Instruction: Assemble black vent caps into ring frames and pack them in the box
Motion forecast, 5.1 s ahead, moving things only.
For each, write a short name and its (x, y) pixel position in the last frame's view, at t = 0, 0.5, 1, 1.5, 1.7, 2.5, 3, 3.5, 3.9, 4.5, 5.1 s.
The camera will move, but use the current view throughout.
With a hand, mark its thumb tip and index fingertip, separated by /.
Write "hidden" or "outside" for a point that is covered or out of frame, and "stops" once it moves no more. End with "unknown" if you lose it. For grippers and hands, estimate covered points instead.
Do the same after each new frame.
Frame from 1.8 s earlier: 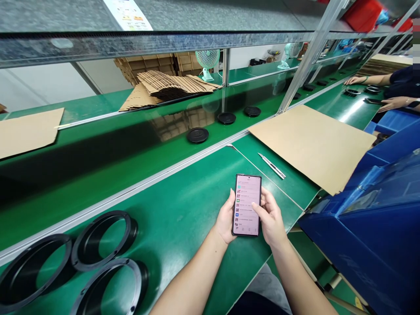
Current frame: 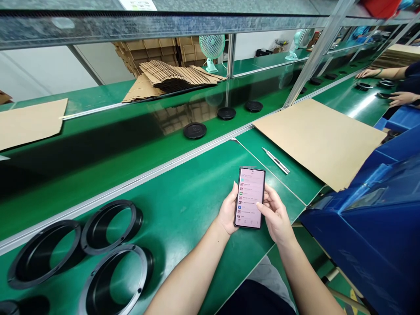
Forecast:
right hand: (259, 202)/(261, 183) (256, 209)/(261, 183) (252, 212)/(261, 183) (254, 208)/(260, 183) (255, 206)/(260, 183) (253, 206)/(258, 184) (260, 194)/(256, 185) (259, 194)/(256, 185) (260, 195)/(256, 186) (256, 208)/(258, 186) (257, 208)/(258, 186)

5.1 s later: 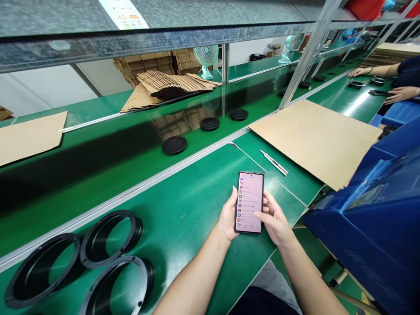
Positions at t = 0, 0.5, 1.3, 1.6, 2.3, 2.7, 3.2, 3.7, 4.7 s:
left hand: (235, 187)/(264, 195) (236, 188)/(259, 193) (236, 187)/(261, 195) (235, 187)/(262, 196) (235, 187)/(262, 196) (234, 187)/(262, 195) (235, 187)/(260, 195) (233, 187)/(257, 192) (233, 187)/(255, 192)
right hand: (256, 212)/(257, 189) (258, 190)/(256, 183) (265, 193)/(261, 187) (267, 198)/(263, 192) (268, 199)/(263, 195) (268, 199)/(262, 195) (267, 199)/(262, 195) (264, 217)/(264, 201) (259, 218)/(257, 200)

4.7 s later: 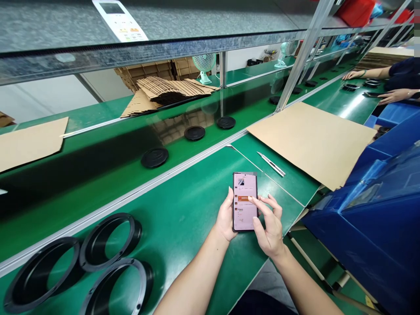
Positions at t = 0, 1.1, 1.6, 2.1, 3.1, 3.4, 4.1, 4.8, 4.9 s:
right hand: (257, 218)/(254, 201) (264, 217)/(264, 201) (263, 221)/(260, 206) (262, 219)/(260, 204) (267, 215)/(268, 200) stops

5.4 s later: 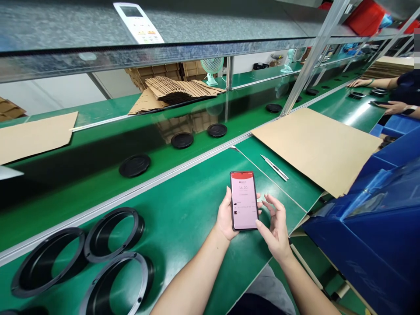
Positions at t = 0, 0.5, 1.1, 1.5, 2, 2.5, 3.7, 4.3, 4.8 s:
black smartphone: (244, 201) (244, 201) (244, 201) (244, 200) (243, 200) (244, 200) (244, 201) (206, 195) outside
round black vent cap: (135, 165) (135, 165) (135, 165) (135, 165) (135, 165) (135, 165) (135, 165) (135, 165) (114, 176)
left hand: (229, 187)/(254, 190) (229, 187)/(256, 192) (228, 187)/(256, 192) (228, 187)/(255, 191) (229, 187)/(256, 191) (228, 187)/(256, 191) (228, 186)/(257, 193) (166, 190)/(223, 186) outside
right hand: (260, 220)/(270, 198) (255, 226)/(265, 194) stops

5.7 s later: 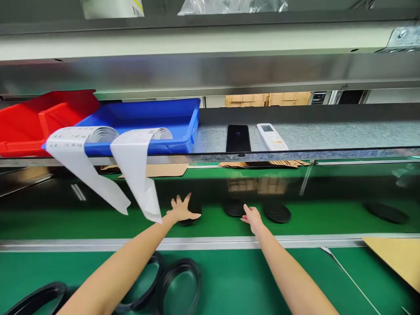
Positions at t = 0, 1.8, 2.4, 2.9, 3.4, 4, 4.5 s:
round black vent cap: (189, 214) hidden hidden outside stops
round black vent cap: (235, 207) outside outside outside outside outside outside
right hand: (243, 203)/(244, 205) outside unknown

